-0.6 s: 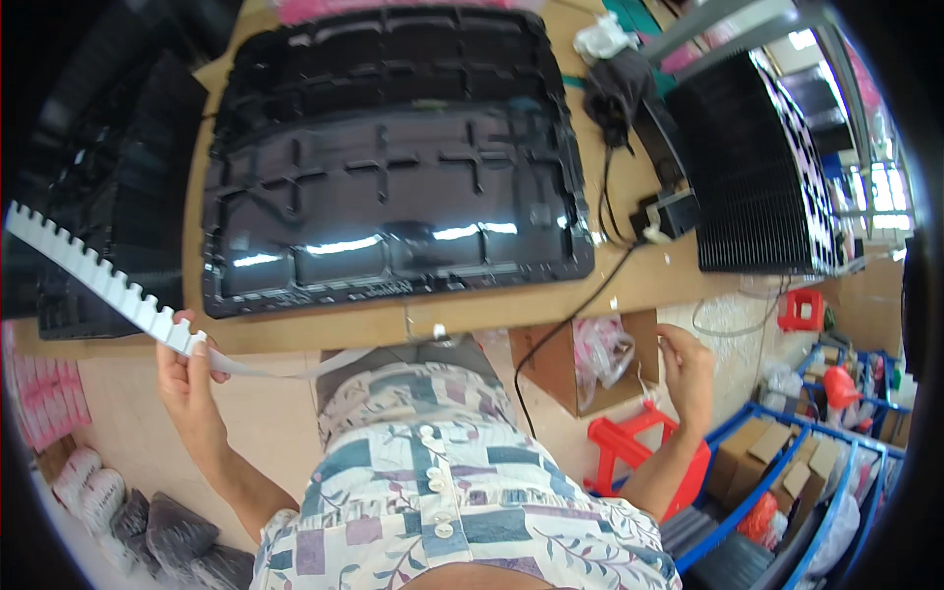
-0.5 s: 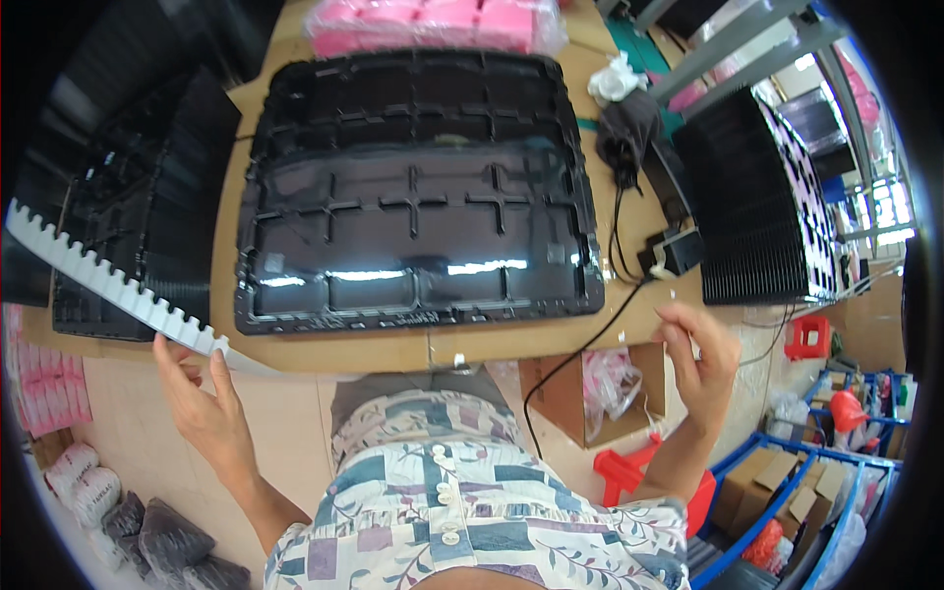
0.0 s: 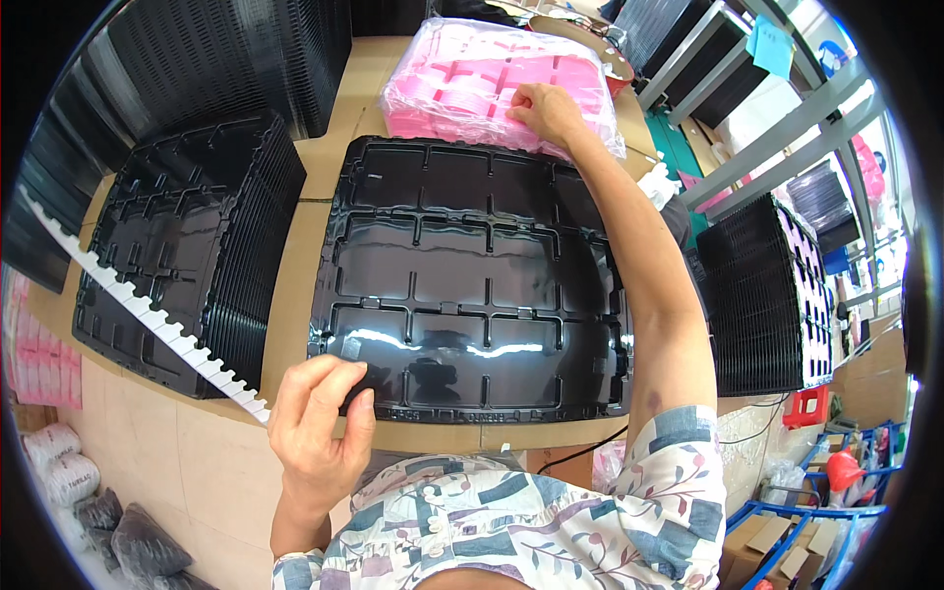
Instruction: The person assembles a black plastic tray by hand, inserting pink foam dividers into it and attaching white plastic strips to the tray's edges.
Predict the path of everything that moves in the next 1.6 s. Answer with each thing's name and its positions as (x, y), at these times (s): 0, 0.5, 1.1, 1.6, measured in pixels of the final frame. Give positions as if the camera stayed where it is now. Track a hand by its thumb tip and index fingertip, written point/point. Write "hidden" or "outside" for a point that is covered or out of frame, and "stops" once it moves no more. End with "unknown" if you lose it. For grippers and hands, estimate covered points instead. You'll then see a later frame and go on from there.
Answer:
pink foam divider sheet: (496, 83) (496, 80) (504, 88) (498, 202)
left hand: (362, 394)/(355, 369) (503, 123)/(516, 146) (422, 90)/(423, 80) (372, 222)/(373, 222)
right hand: (511, 107)/(519, 105) (539, 36)/(544, 35) (562, 115)/(561, 110) (601, 263)/(585, 235)

